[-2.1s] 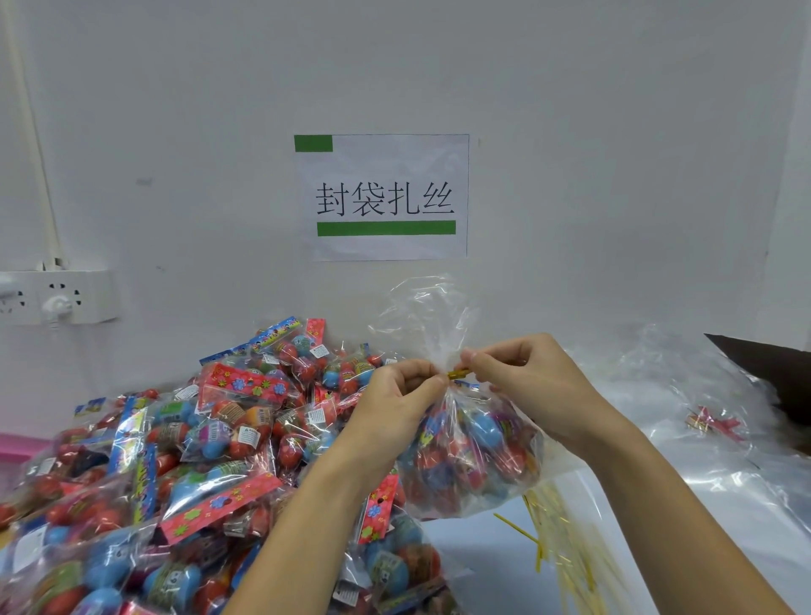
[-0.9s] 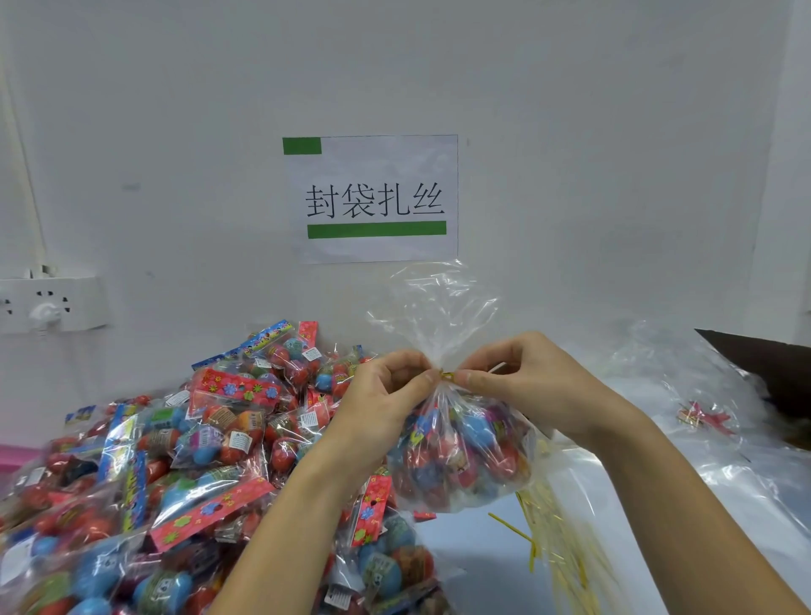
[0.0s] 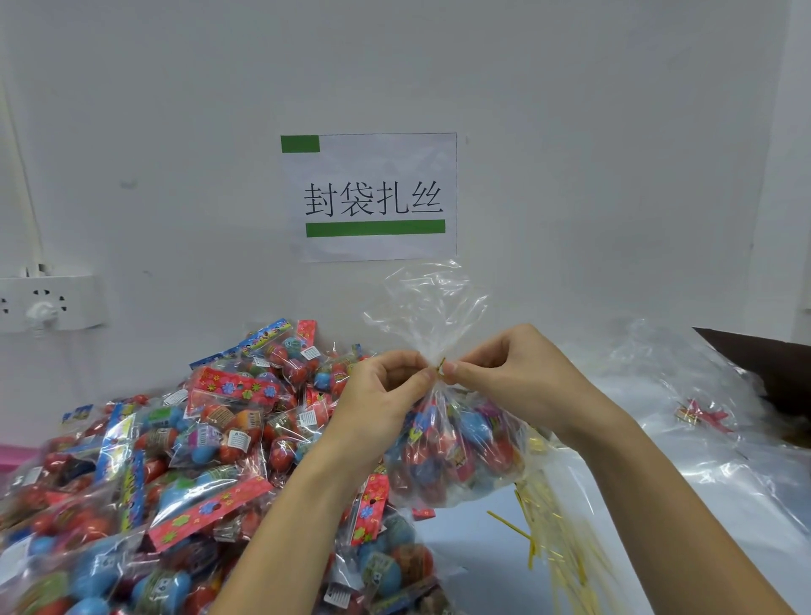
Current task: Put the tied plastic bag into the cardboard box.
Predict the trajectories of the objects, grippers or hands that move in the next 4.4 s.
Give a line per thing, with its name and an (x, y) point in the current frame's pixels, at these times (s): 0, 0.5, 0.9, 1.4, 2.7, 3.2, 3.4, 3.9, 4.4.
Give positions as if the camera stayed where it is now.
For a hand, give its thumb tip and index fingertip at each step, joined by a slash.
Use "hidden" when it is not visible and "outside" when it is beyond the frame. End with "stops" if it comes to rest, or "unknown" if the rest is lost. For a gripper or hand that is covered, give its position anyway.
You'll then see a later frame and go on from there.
filled clear bag with gold twist tie: (454, 440) (458, 444) (459, 448) (454, 449) (444, 448) (445, 461) (445, 461) (459, 466) (466, 469)
left hand: (435, 370)/(440, 373) (439, 375)/(447, 378) (439, 380)/(448, 385) (430, 379)/(441, 383) (427, 380)/(439, 376) (442, 390)/(437, 385) (437, 388)/(432, 381) (433, 389)/(453, 367) (436, 384)/(458, 367)
right hand: (438, 359)/(444, 381) (444, 384)/(452, 391) (444, 383)/(454, 387) (439, 372)/(441, 379) (418, 380)/(428, 396) (445, 399)/(452, 402) (439, 395)/(450, 400) (446, 393)/(451, 406) (438, 393)/(448, 403)

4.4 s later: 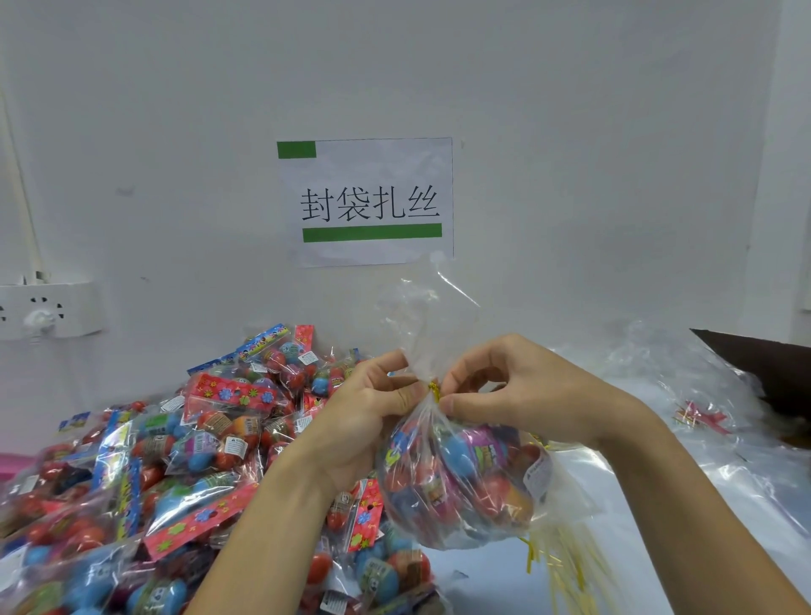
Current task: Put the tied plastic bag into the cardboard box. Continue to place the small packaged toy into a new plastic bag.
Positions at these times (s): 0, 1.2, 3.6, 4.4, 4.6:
filled clear bag with gold twist tie: (461, 474) (490, 433) hidden hidden hidden
clear plastic bag: hidden hidden (685, 535) (695, 576) (692, 578)
left hand: (431, 388)/(453, 371) (440, 355)/(442, 362) (410, 377)/(435, 369) (487, 427)/(504, 444) (502, 450)/(516, 466)
right hand: (433, 398)/(443, 408) (465, 326)/(496, 334) (758, 309)/(731, 294) (591, 502)/(598, 498) (601, 512)/(589, 493)

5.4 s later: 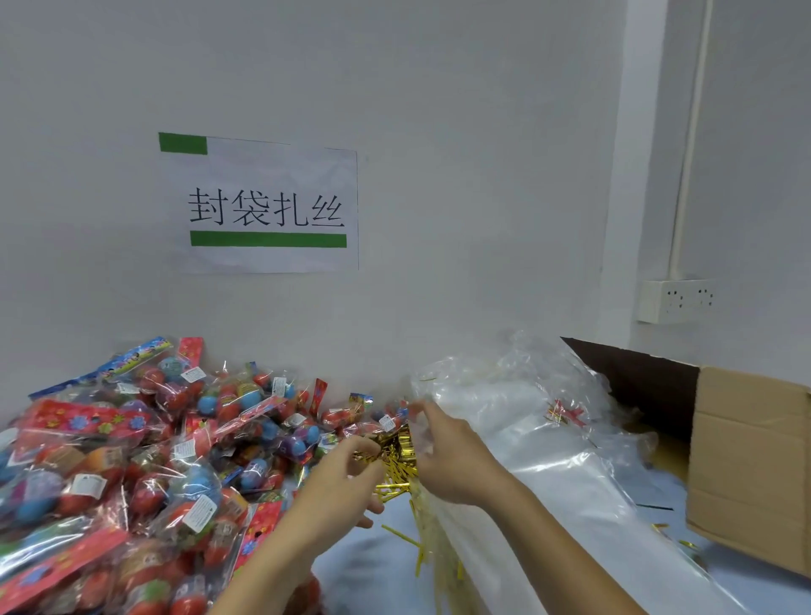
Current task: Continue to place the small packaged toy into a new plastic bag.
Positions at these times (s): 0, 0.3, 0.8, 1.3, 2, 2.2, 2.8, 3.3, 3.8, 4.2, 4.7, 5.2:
clear plastic bag: (488, 533) (395, 478) (391, 467) (354, 444) (348, 427) (345, 422) (330, 465) (335, 468) (325, 436) (337, 465) (320, 470) (308, 443)
left hand: (378, 460)/(383, 448) (315, 426)/(311, 387) (286, 401)/(301, 377) (292, 421)/(288, 411) (302, 425)/(307, 447) (301, 431)/(304, 434) (329, 397)/(308, 411) (331, 401)/(304, 423) (262, 398)/(252, 424) (330, 386)/(304, 407) (319, 437)/(305, 436) (332, 416)/(309, 401)
right hand: (426, 451)/(401, 407) (363, 411)/(321, 354) (331, 409)/(307, 344) (392, 413)/(375, 368) (430, 374)/(418, 351) (441, 379)/(426, 356) (321, 416)/(315, 422) (332, 417)/(328, 416) (386, 408)/(372, 376) (355, 424)/(367, 399) (345, 411)/(350, 391) (351, 412)/(364, 414)

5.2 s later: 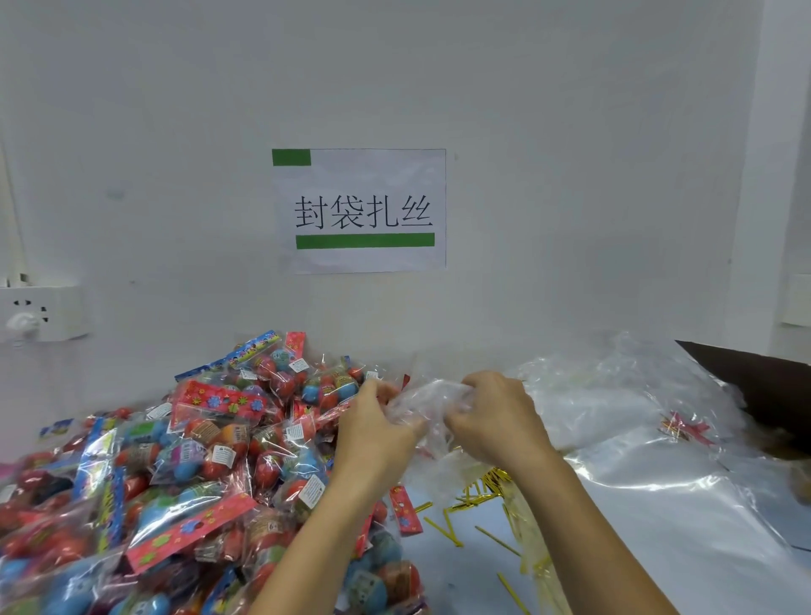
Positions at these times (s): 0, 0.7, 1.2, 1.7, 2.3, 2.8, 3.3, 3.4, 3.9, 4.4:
clear plastic bag: (433, 434) (440, 445) (452, 416) (511, 436) (518, 429) stops
toy egg packet with blue header: (379, 577) (379, 577) (379, 577) (379, 577) (379, 577) (388, 579) (429, 442) (431, 432) (445, 375) (395, 381)
toy egg packet with red header: (367, 527) (367, 527) (367, 527) (367, 527) (367, 527) (332, 516) (321, 421) (326, 422) (342, 389) (372, 370)
left hand: (429, 411)/(407, 395) (414, 428)/(401, 411) (404, 382)/(383, 370) (443, 403)/(448, 369) (414, 443)/(420, 445) (347, 477)/(322, 438) (318, 388)/(280, 383) (320, 388)/(283, 377) (362, 387)/(330, 380) (410, 370)/(386, 354)
right hand: (446, 409)/(460, 412) (455, 420)/(456, 401) (487, 413)/(493, 407) (484, 401)/(476, 354) (376, 484)/(360, 458) (373, 571)/(369, 487) (443, 435)/(448, 412) (444, 421)/(446, 399) (433, 384)/(460, 382) (393, 397)/(384, 376)

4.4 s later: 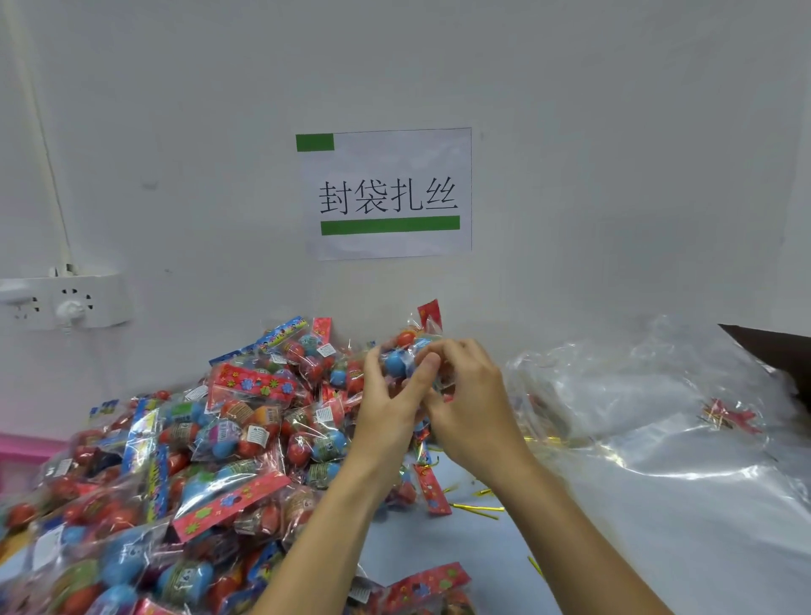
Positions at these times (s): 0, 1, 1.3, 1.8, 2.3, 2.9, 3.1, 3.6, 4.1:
clear plastic bag: (551, 412) (551, 412) (551, 412) (551, 412) (551, 412) (591, 414) (567, 413) (498, 473) (466, 472)
toy egg packet with blue header: (424, 364) (421, 366) (432, 374) (444, 366) (549, 333) (607, 331) (587, 341) (514, 409) (476, 416)
toy egg packet with red header: (405, 349) (444, 397) (446, 409) (471, 399) (583, 374) (667, 361) (658, 370) (556, 425) (495, 399)
left hand: (439, 353)/(414, 338) (423, 372)/(410, 345) (427, 388)/(414, 357) (440, 378)/(440, 352) (470, 376)/(450, 354) (516, 399)/(503, 412) (471, 411)/(477, 403) (457, 447)/(476, 429) (455, 438)/(465, 381)
right hand: (421, 380)/(412, 359) (453, 345)/(456, 342) (457, 366)/(460, 364) (458, 355)/(457, 320) (548, 332)/(549, 317) (597, 326)/(615, 304) (578, 340)/(577, 311) (514, 408)/(505, 368) (470, 431)/(468, 391)

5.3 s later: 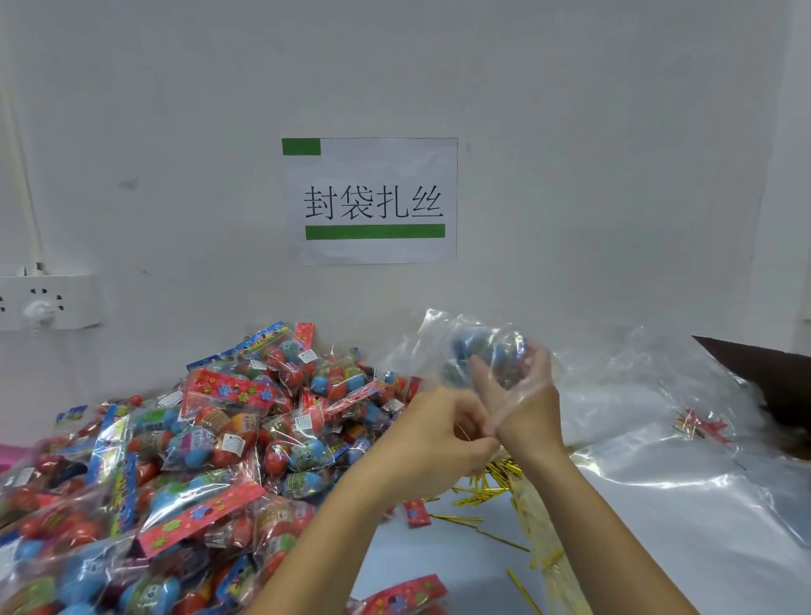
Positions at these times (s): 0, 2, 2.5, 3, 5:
clear plastic bag: (469, 361) (565, 400) (530, 413) (527, 410) (460, 474)
toy egg packet with blue header: (482, 349) hidden hidden (485, 359) (440, 481)
toy egg packet with red header: (507, 368) hidden hidden (498, 403) (469, 440)
left hand: (493, 443)/(488, 449) (542, 440)/(535, 491) (452, 403)/(441, 381) (424, 381)/(441, 386) (455, 358)/(471, 373)

